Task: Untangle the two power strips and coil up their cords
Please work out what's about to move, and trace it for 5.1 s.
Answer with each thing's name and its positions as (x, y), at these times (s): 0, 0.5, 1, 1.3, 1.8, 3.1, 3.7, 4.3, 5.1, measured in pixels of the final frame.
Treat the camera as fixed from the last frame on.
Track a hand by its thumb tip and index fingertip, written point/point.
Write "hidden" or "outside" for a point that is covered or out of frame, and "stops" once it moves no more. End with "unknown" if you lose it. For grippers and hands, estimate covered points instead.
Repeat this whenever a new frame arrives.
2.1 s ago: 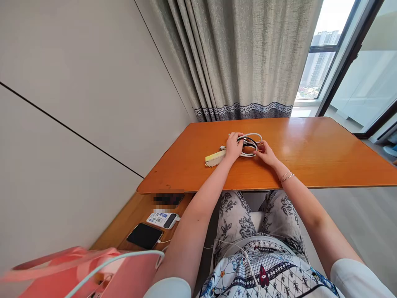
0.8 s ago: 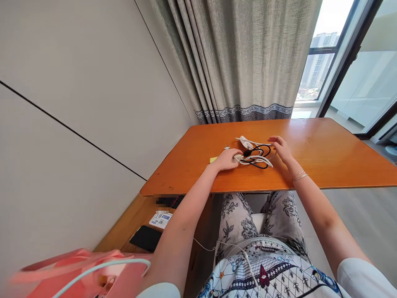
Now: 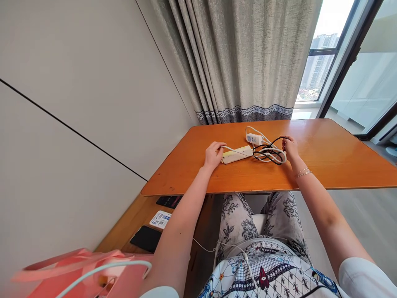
yellow power strip with black cord: (237, 155) (237, 153) (237, 152) (236, 153) (233, 149) (214, 139) (209, 143) (222, 146) (229, 154)
white power strip with white cord: (254, 139) (259, 139) (260, 139) (260, 139) (260, 139) (260, 139) (260, 139) (260, 139) (267, 142)
left hand: (222, 147)/(227, 145) (235, 156)/(235, 162) (252, 160)/(255, 150) (262, 151)/(265, 146) (231, 116)/(234, 123) (174, 97)/(187, 102) (178, 96)/(189, 109) (190, 92)/(202, 110) (208, 103)/(215, 120)

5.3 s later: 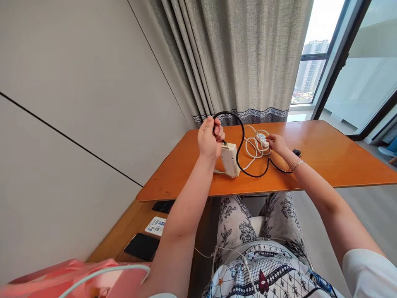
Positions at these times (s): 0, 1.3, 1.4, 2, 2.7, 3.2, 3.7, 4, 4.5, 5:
yellow power strip with black cord: (230, 160) (245, 170) (246, 170) (249, 171) (248, 174) (250, 175) (250, 172) (248, 173) (253, 174) (246, 181)
left hand: (211, 108)/(217, 124) (239, 127)/(245, 128) (238, 128)/(242, 127) (256, 127)/(258, 131) (251, 122)/(254, 138) (243, 126)/(245, 136) (235, 116)/(243, 131) (241, 118)/(249, 126) (263, 129)/(263, 142) (253, 125)/(247, 144)
right hand: (265, 139)/(266, 140) (257, 164)/(256, 159) (262, 168)/(258, 162) (255, 144)/(253, 141) (269, 129)/(268, 131) (269, 123)/(265, 127) (262, 159)/(260, 150) (265, 159)/(263, 155) (257, 145)/(254, 135) (257, 133)/(254, 126)

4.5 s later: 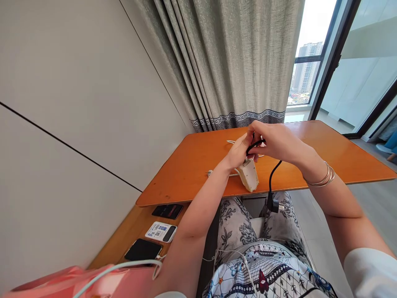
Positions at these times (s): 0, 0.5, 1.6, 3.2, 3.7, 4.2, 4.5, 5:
yellow power strip with black cord: (248, 175) (242, 182) (243, 174) (267, 140) (262, 144) (260, 150) (258, 154) (258, 154)
left hand: (255, 131)/(257, 143) (247, 128)/(242, 146) (250, 133)/(258, 140) (240, 131)/(239, 145) (251, 138)/(251, 149) (251, 138)/(254, 144) (253, 142)/(257, 148) (250, 142)/(251, 143)
right hand: (251, 147)/(247, 137) (250, 136)/(248, 129) (255, 154)/(251, 155) (260, 148)/(256, 140) (258, 147)/(256, 144) (255, 151)/(256, 148) (257, 153)/(257, 153) (257, 154)/(256, 153)

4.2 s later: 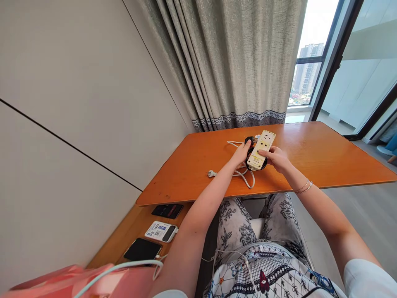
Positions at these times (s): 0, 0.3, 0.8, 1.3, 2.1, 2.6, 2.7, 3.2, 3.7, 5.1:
yellow power strip with black cord: (261, 151) (259, 154) (259, 155) (260, 156) (287, 134) (294, 132) stops
white power strip with white cord: (258, 138) (258, 138) (258, 138) (258, 138) (258, 138) (258, 138) (258, 138) (258, 138) (258, 138) (310, 160)
left hand: (252, 139)/(255, 145) (253, 142)/(258, 148) (251, 142)/(251, 143) (254, 145)/(258, 143) (244, 145)/(247, 147) (236, 152)/(239, 155) (236, 152)/(239, 155) (237, 153)/(240, 156) (236, 153)/(240, 157) (244, 181)/(244, 166)
right hand: (256, 151)/(257, 148) (258, 153)/(257, 153) (258, 154)/(256, 154) (259, 157)/(259, 152) (286, 136)/(290, 131) (292, 131)/(293, 131) (289, 131)/(291, 131) (289, 130)/(294, 132) (295, 131)/(297, 134) (310, 130)/(309, 132)

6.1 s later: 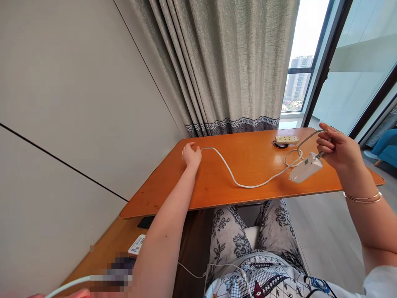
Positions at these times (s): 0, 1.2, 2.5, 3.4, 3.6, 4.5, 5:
white power strip with white cord: (306, 169) (210, 160) (211, 164) (245, 176) (251, 166) (245, 212) (247, 212)
left hand: (200, 144)/(198, 141) (173, 120)/(175, 131) (190, 128)/(193, 138) (250, 160)/(254, 163) (256, 167)/(264, 163) (250, 158)/(251, 174) (246, 156)/(242, 167)
right hand: (323, 131)/(319, 127) (275, 163)/(277, 165) (299, 154)/(301, 157) (262, 176)/(254, 167) (265, 180)/(255, 171) (260, 153)/(256, 151) (256, 154)/(254, 161)

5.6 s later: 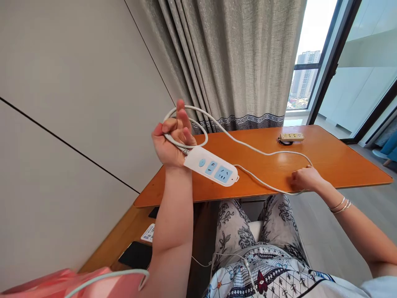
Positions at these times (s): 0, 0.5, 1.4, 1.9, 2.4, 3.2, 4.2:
white power strip with white cord: (212, 167) (251, 196) (246, 211) (241, 178) (242, 179) (249, 203) (248, 198)
left hand: (168, 119)/(175, 135) (234, 140)/(234, 155) (225, 140)/(226, 161) (223, 143)/(228, 157) (246, 145)/(245, 156) (247, 156)/(239, 162) (246, 150)/(243, 158)
right hand: (292, 180)/(293, 181) (262, 163)/(253, 148) (258, 157)/(253, 154) (260, 184)/(252, 174) (268, 170)/(253, 167) (259, 164)/(252, 151) (266, 158)/(259, 160)

